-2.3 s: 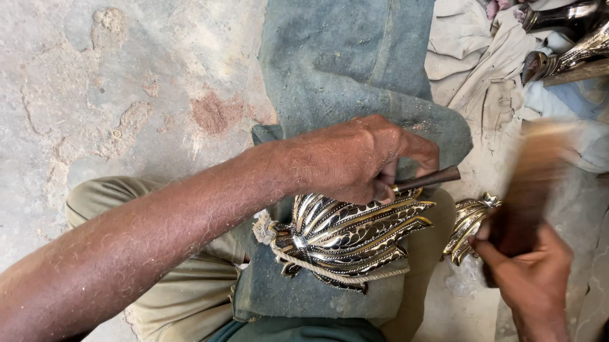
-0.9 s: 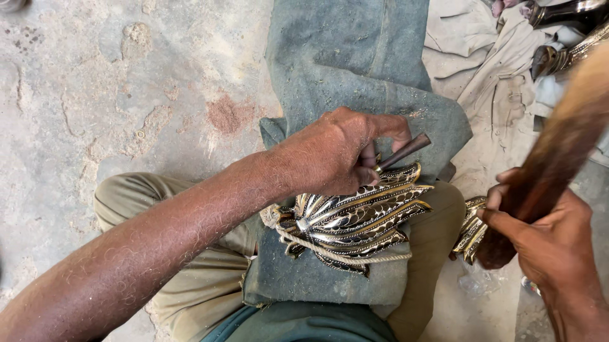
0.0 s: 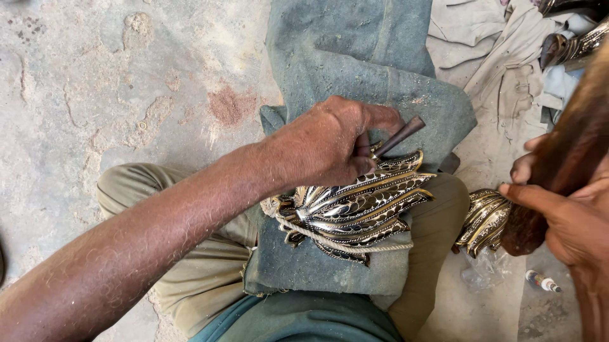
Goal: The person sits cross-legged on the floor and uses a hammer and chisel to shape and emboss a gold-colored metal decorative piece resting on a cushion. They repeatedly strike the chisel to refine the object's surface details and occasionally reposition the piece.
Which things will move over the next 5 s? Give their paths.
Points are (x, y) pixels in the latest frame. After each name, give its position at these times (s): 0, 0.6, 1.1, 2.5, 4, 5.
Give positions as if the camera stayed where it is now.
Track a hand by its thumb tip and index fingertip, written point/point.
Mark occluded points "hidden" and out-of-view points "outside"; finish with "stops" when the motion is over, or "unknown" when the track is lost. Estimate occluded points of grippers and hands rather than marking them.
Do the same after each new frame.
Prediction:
small dark metal chisel: (398, 138) (393, 140) (394, 143) (396, 112) (399, 119) (386, 109)
long wooden mallet stick: (566, 157) (501, 141) (540, 137) (518, 187) (518, 141) (552, 102)
left hand: (368, 167)/(401, 123) (366, 167)/(399, 128) (364, 168)/(396, 132) (369, 137)/(394, 112) (368, 145)/(403, 106) (360, 139)/(386, 95)
right hand: (505, 191)/(525, 160) (497, 203)/(502, 173) (491, 195)/(501, 164) (418, 233)/(451, 206) (508, 204)/(512, 174) (500, 185)/(499, 151)

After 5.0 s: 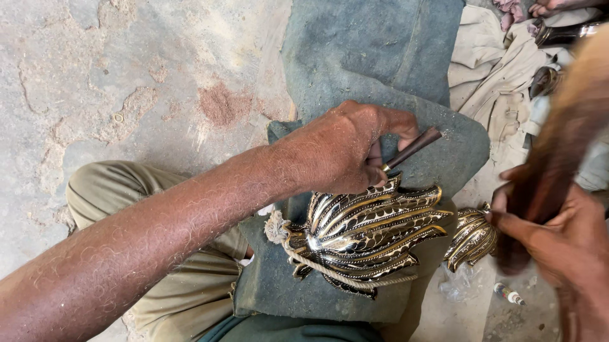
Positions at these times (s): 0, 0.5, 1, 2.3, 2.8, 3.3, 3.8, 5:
small dark metal chisel: (412, 150) (409, 146) (403, 142) (431, 132) (296, 138) (301, 136) (330, 116) (382, 104)
long wooden mallet stick: (556, 152) (495, 155) (493, 148) (552, 301) (517, 300) (519, 245) (522, 230) (505, 130)
left hand: (381, 178)/(412, 135) (377, 176)/(411, 133) (375, 173)/(405, 134) (368, 170)/(412, 140) (298, 174)/(297, 139) (303, 170)/(302, 140) (329, 154)/(334, 126) (362, 139)/(383, 95)
right hand: (495, 223)/(498, 190) (491, 217)/(494, 188) (500, 214)/(502, 175) (497, 276)/(538, 262) (406, 270)/(428, 263) (414, 264)/(432, 248) (411, 265)/(428, 246) (529, 191)/(532, 181)

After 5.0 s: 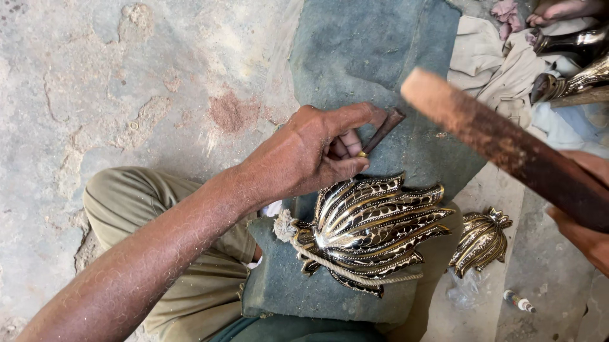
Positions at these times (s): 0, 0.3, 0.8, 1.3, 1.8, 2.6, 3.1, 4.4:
large gold and black metal lotus piece: (371, 229) (371, 229) (371, 229) (371, 229) (367, 239) (362, 224) (368, 245) (369, 275)
small dark metal chisel: (382, 133) (383, 135) (375, 140) (279, 158) (273, 226) (274, 301) (287, 254) (270, 328)
long wooden mallet stick: (509, 149) (570, 113) (592, 146) (443, 265) (443, 270) (445, 278) stops
knotted white rope: (343, 273) (343, 273) (343, 273) (343, 273) (353, 275) outside outside outside
left hand: (363, 167)/(382, 125) (364, 166)/(384, 123) (356, 171)/(381, 129) (292, 193)/(292, 157) (305, 258)/(287, 198) (309, 287)/(295, 263) (301, 252)/(295, 225) (307, 313)/(304, 294)
right hand: (538, 211)/(541, 200) (532, 208)/(543, 209) (505, 202)/(517, 172) (430, 286)/(446, 254) (430, 246)/(445, 217) (416, 229)/(427, 201) (409, 262)/(424, 234) (421, 287)/(430, 272)

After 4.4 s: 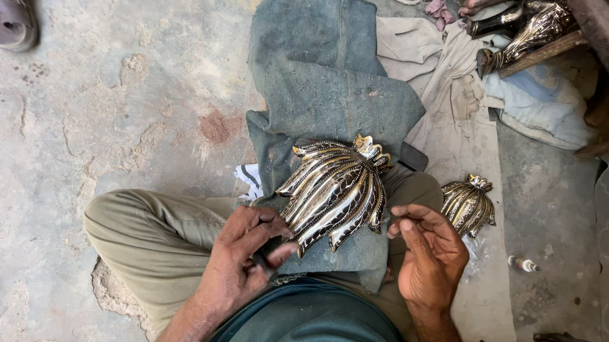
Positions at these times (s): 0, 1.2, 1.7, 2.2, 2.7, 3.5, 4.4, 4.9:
large gold and black metal lotus piece: (335, 192) (338, 190) (364, 180) (360, 160) (335, 188) (329, 186) (330, 174) (330, 174)
small dark metal chisel: (264, 263) (286, 260) (291, 198) (293, 166) (259, 173) (261, 164) (248, 183) (240, 195)
knotted white rope: (363, 239) (363, 239) (363, 239) (363, 239) (363, 239) (363, 239) (341, 194) (322, 177)
left hand: (296, 250)/(289, 231) (308, 256)/(299, 202) (318, 195)/(319, 170) (321, 155)/(318, 142) (281, 163)/(276, 179) (283, 152)/(272, 185) (309, 202)/(307, 194) (263, 182)/(260, 172)
right hand: (407, 223)/(411, 207) (387, 214)/(387, 194) (389, 195)/(410, 159) (396, 183)/(408, 151) (387, 204)/(393, 181) (384, 194)/(387, 179) (393, 190)/(396, 182) (384, 203)/(395, 171)

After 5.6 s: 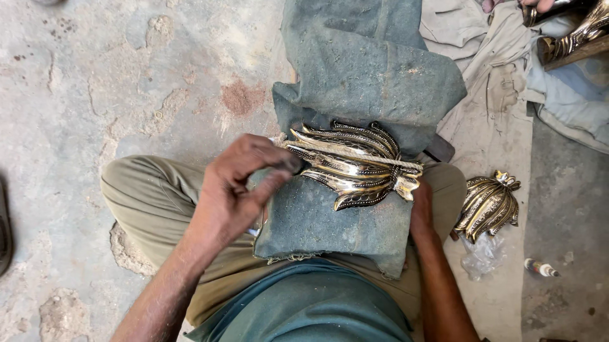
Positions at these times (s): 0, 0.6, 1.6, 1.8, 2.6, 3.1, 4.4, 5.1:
small dark metal chisel: (290, 165) (378, 159) (410, 173) (412, 177) (413, 173) (414, 173) (406, 172) (407, 182)
long wooden mallet stick: (454, 236) (432, 204) (536, 191) (487, 192) (513, 182) (537, 197) (490, 184) (524, 194)
left hand: (279, 179)/(283, 165) (370, 186)/(385, 152) (389, 190)/(415, 160) (389, 192)/(418, 162) (392, 191)/(420, 161) (394, 191)/(418, 162) (387, 189)/(415, 158) (382, 193)/(418, 166)
right hand: (408, 183)/(400, 172) (420, 206)/(425, 182) (475, 248)/(491, 224) (483, 244)/(489, 223) (488, 235)/(499, 216) (493, 230)/(509, 207) (490, 227)/(497, 199) (489, 239)/(499, 216)

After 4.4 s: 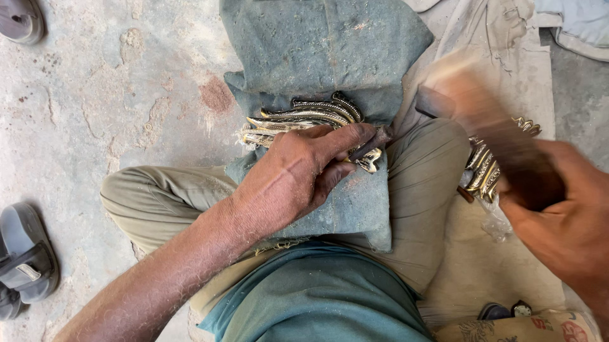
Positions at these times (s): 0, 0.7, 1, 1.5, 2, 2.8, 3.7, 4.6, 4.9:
small dark metal chisel: (368, 145) (373, 157) (374, 162) (371, 161) (368, 161) (364, 160) (361, 159) (363, 151) (364, 151)
long wooden mallet stick: (500, 138) (543, 145) (482, 165) (513, 159) (541, 144) (480, 160) (499, 146) (572, 177) (578, 203)
left hand: (351, 168)/(374, 127) (348, 173)/(383, 135) (349, 182)/(381, 142) (347, 182)/(380, 142) (344, 183)/(379, 143) (340, 180)/(368, 139) (338, 180)/(369, 138) (338, 174)/(364, 131) (341, 172)/(363, 132)
right hand: (504, 191)/(511, 156) (500, 206)/(512, 177) (507, 210)/(514, 174) (501, 209)/(512, 178) (500, 200)/(515, 170) (501, 204)/(501, 174) (509, 204)/(515, 172) (513, 184)/(528, 158) (519, 202)/(527, 166)

